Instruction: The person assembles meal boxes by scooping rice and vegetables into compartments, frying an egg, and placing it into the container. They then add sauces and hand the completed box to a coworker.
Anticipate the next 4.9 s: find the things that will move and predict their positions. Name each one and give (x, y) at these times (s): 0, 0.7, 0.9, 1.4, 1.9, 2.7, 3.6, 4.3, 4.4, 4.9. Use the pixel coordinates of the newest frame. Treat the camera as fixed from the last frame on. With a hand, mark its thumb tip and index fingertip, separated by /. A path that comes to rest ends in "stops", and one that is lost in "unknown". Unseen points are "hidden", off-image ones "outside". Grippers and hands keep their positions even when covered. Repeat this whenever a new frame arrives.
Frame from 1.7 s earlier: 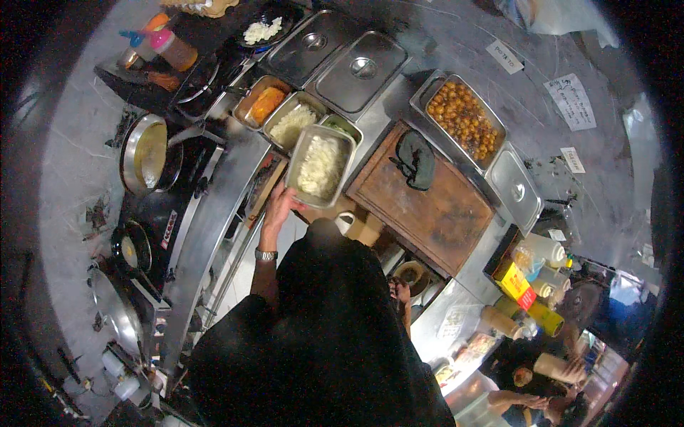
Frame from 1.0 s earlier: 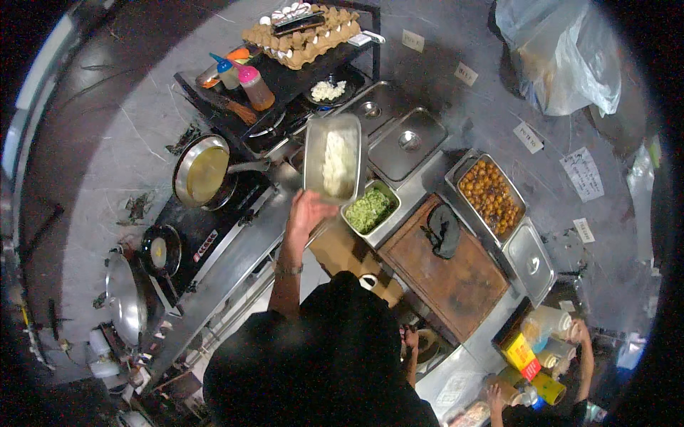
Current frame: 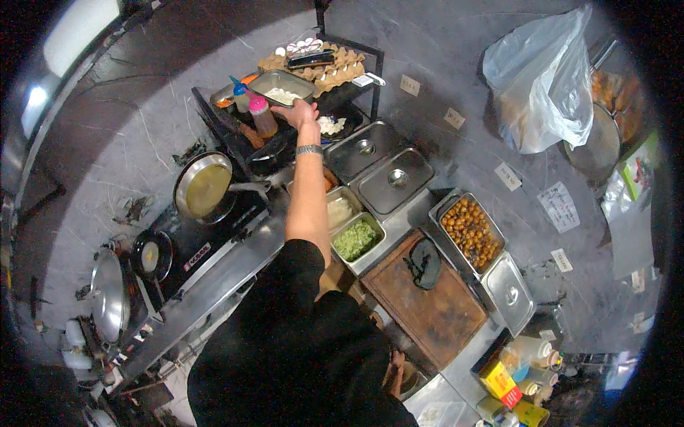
orange carrot piece: (248, 79) (248, 79) (248, 79) (248, 79) (254, 82) (179, 84) (201, 178) (399, 295) (410, 315) (428, 313)
kitchen knife: hidden hidden hidden hidden hidden (318, 208) (264, 142) (427, 320) (437, 330) (445, 341)
left hand: (297, 101)/(273, 110) (313, 216)/(316, 205) (214, 155)/(219, 150) (223, 112)/(233, 109) (252, 93)/(263, 80) (175, 77)/(192, 77) (184, 174)/(198, 168) (400, 303)/(404, 291) (409, 317)/(417, 308) (414, 263)/(421, 258)
right hand: (391, 342)/(389, 343) (393, 336)/(390, 337) (389, 328)/(386, 330) (357, 273)/(358, 277) (354, 280)/(354, 284) (313, 212)/(320, 208) (284, 166)/(277, 139) (413, 341)/(414, 343) (423, 348)/(425, 349) (427, 356)/(428, 359)

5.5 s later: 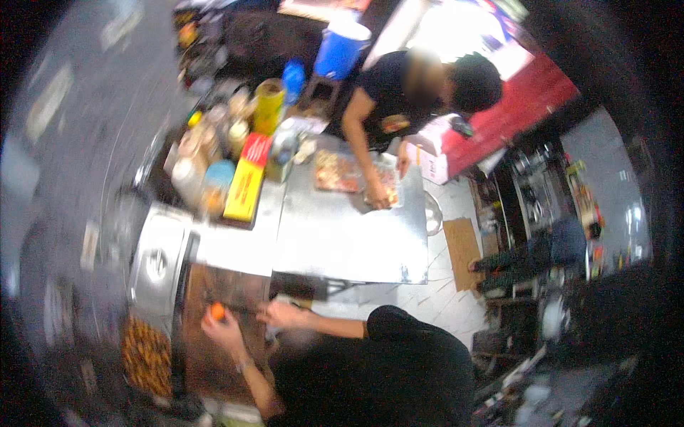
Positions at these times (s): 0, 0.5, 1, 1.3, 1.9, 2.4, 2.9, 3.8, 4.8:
orange carrot piece: (218, 312) (231, 346) (229, 334) (229, 333) (231, 331) (231, 330) (232, 330) (238, 332) (233, 330)
kitchen knife: (246, 310) (234, 318) (222, 326) (223, 331) (229, 329) (225, 334) (222, 335) (226, 333) (229, 334)
left hand: (224, 312)/(206, 309) (242, 346)/(219, 339) (235, 339)/(218, 336) (231, 336)/(220, 335) (231, 334)/(219, 335) (231, 336)/(221, 337) (233, 335)/(219, 338) (237, 336)/(226, 338) (229, 334)/(217, 339)
right hand: (257, 317)/(260, 312) (256, 315)/(255, 313) (249, 325)/(234, 315) (255, 331)/(234, 322) (262, 324)/(244, 317) (268, 326)/(233, 327) (264, 326)/(231, 329) (272, 333)/(241, 328) (257, 336)/(232, 334)

